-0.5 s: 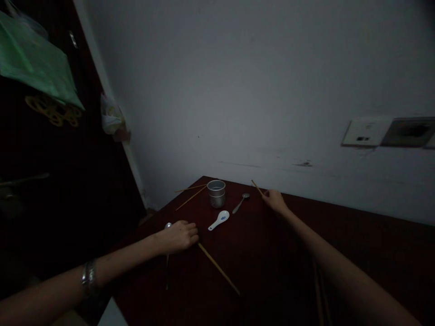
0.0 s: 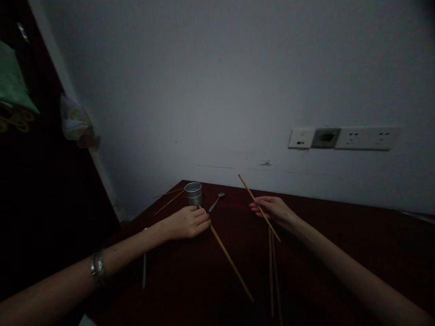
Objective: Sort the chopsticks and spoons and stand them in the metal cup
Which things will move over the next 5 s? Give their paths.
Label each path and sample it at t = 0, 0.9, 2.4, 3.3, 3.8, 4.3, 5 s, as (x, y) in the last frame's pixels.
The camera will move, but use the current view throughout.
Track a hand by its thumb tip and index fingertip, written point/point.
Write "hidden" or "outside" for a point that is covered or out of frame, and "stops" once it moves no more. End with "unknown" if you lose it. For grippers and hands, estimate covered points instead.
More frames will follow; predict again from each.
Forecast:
wooden chopstick: (230, 260) (296, 256) (288, 254) (283, 275) (283, 278) (281, 278) (279, 256)
wooden chopstick: (260, 208) (299, 252) (291, 254) (287, 277) (287, 280) (285, 279) (282, 256)
left hand: (205, 224)/(210, 224) (274, 221)/(279, 220) (283, 217)/(275, 223) (286, 238)/(279, 236) (285, 240)/(281, 237) (284, 238)/(280, 236) (270, 231)/(263, 239)
right hand: (255, 201)/(253, 202) (290, 236)/(287, 235) (286, 242)/(288, 238) (310, 231)/(306, 234) (311, 234)/(306, 234) (308, 234)/(304, 236) (292, 243)/(294, 246)

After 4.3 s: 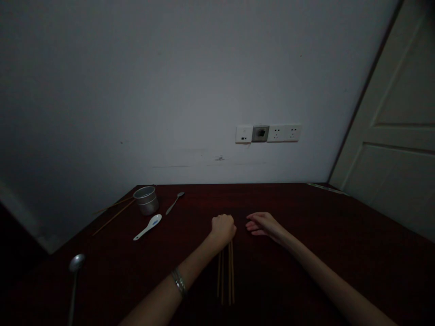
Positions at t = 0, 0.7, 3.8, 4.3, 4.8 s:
wooden chopstick: (230, 260) (225, 246) stops
wooden chopstick: (232, 260) (228, 245) stops
pair of wooden chopsticks: (117, 212) (117, 212) (124, 203) (118, 191) (166, 153)
left hand: (232, 225)/(230, 223) (219, 222)/(214, 231) (132, 206)/(129, 205) (125, 195)/(123, 196) (173, 149)/(174, 145)
right hand: (249, 216)/(247, 218) (237, 227)/(239, 229) unknown

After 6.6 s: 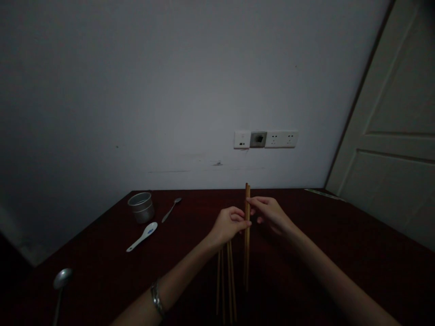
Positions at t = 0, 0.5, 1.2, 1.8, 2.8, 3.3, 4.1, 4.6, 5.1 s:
pair of wooden chopsticks: (247, 235) (248, 241) (244, 270) stops
long thin-handled metal spoon: (58, 303) (58, 303) (58, 303) (58, 303) (58, 303) (58, 303) (58, 303) (56, 313) (53, 322)
left hand: (254, 224)/(246, 219) (255, 230)/(246, 223) (212, 211)/(212, 214) (208, 214)/(209, 216) (208, 205)/(210, 203) (175, 207)/(178, 209) (48, 304)/(55, 306) unknown
right hand: (247, 199)/(246, 205) (244, 204)/(245, 211) (235, 232)/(239, 236) (233, 235)/(241, 241) (248, 220)/(252, 231) (247, 225)/(251, 232) (247, 229)/(250, 230) unknown

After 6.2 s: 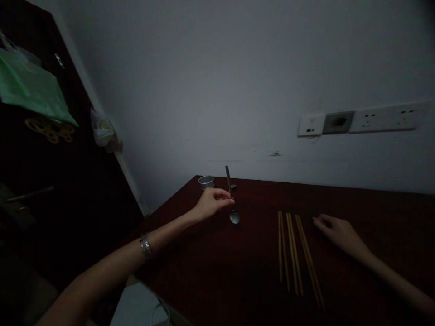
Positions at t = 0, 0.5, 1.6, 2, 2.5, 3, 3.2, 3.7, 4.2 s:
long thin-handled metal spoon: (231, 195) (276, 198) (307, 228) (311, 230) (320, 243) (317, 247) stops
left hand: (234, 202)/(232, 202) (279, 206)/(276, 203) (307, 238)/(301, 235) (294, 219)/(291, 224) (252, 198)/(252, 202) (249, 196)/(250, 201) (249, 196)/(251, 201) (252, 199)/(254, 204) (255, 200)/(256, 206)
right hand: (312, 220)/(318, 228) (313, 217)/(311, 219) (301, 197)/(300, 200) (307, 199)/(307, 202) (314, 213)/(314, 215) (306, 218)/(310, 222) (304, 219)/(309, 224) stops

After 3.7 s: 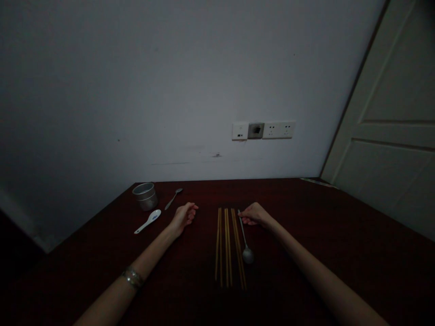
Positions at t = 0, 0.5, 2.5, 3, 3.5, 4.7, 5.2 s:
shorter metal spoon: (173, 198) (173, 198) hidden (177, 193) (191, 184) (223, 183) (229, 196)
right hand: (236, 215)/(241, 218) (236, 216)/(241, 218) (250, 200)/(249, 205) (250, 200)/(249, 206) (249, 200)/(248, 206) (232, 196)/(232, 196) (244, 193)/(241, 196)

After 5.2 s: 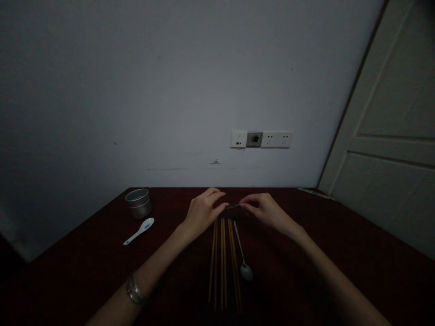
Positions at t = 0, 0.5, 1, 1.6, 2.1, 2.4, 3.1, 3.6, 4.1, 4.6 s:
shorter metal spoon: (226, 207) (223, 225) (233, 229) (257, 237) (252, 244) stops
left hand: (226, 204)/(228, 196) (233, 221)/(235, 220) (240, 220)/(239, 219) (205, 202)/(208, 205) (199, 203)/(202, 206) (200, 204)/(202, 206) (201, 206)/(203, 207) (201, 206)/(204, 208) (201, 207)/(204, 209) (202, 210)/(206, 214)
right hand: (242, 205)/(239, 207) (241, 207)/(238, 210) (242, 201)/(239, 199) (250, 210)/(248, 210) (245, 217)/(245, 218) (242, 220)/(244, 221) (243, 223)/(244, 225) (243, 223)/(245, 225) (264, 210)/(265, 219) (265, 210)/(265, 218)

